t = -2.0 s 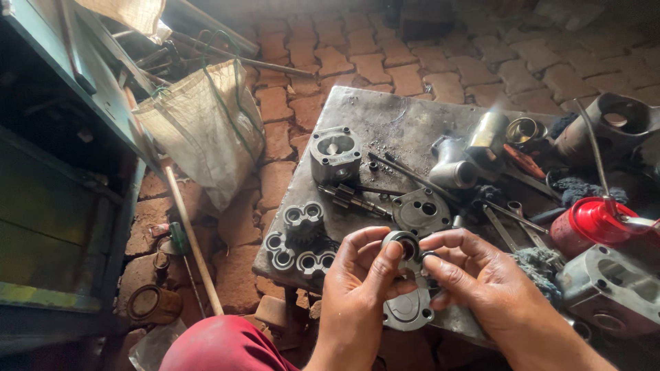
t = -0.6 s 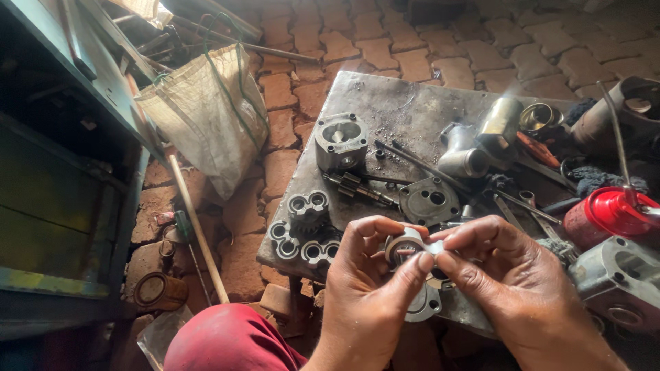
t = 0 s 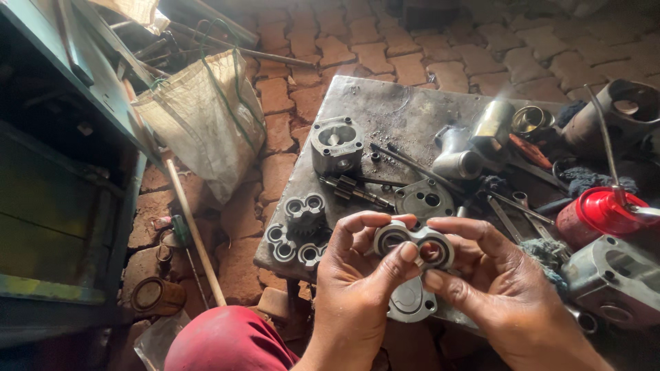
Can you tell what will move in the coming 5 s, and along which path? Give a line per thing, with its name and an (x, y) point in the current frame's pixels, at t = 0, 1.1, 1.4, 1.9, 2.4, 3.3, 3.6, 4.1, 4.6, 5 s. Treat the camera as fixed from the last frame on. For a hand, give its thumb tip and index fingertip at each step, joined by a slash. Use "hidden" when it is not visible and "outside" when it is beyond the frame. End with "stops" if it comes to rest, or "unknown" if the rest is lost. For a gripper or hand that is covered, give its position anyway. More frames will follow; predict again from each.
figure-eight metal bushing block: (414, 247) (448, 245) (454, 245) (451, 248) (458, 250) (433, 243) (434, 245) (429, 242) (441, 260) (457, 275)
left hand: (407, 248)/(390, 221) (404, 251)/(423, 213) (423, 262)/(431, 212) (431, 275)/(433, 218) (428, 270)/(439, 218) (400, 253)/(408, 212) (401, 256)/(406, 215) (394, 255)/(399, 215) (451, 306)/(430, 250) (425, 279)/(425, 244)
right hand: (437, 282)/(431, 231) (484, 252)/(469, 219) (490, 247)/(476, 218) (484, 249)/(468, 217) (495, 249)/(487, 222) (479, 274)/(458, 216) (484, 274)/(461, 218) (476, 277)/(461, 211) (461, 281)/(454, 233) (455, 301)/(445, 246)

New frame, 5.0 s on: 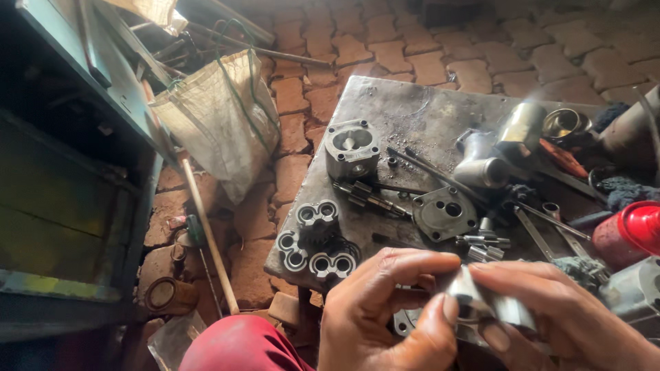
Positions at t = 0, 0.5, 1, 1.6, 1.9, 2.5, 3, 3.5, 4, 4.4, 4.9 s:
figure-eight metal bushing block: (483, 299) (482, 321) (502, 336) (503, 323) (497, 303) (466, 289) (421, 285) (400, 286) (415, 286) (434, 298) (424, 291)
left hand: (448, 304)/(447, 264) (465, 311)/(463, 268) (454, 312)/(469, 282) (466, 308)/(472, 284) (458, 286)/(463, 265) (454, 298)/(447, 265) (404, 269)/(412, 264) (365, 260)/(387, 270) (434, 322)/(409, 269) (440, 332)/(421, 285) (438, 316)/(405, 269)
right hand: (480, 326)/(469, 266) (509, 311)/(487, 278) (535, 354)/(506, 319) (514, 346)/(489, 303) (504, 329)/(495, 276) (487, 277)/(474, 270) (436, 261)/(418, 267) (421, 254)/(396, 263) (454, 260)/(423, 255) (425, 291)/(419, 272) (497, 233)/(450, 243)

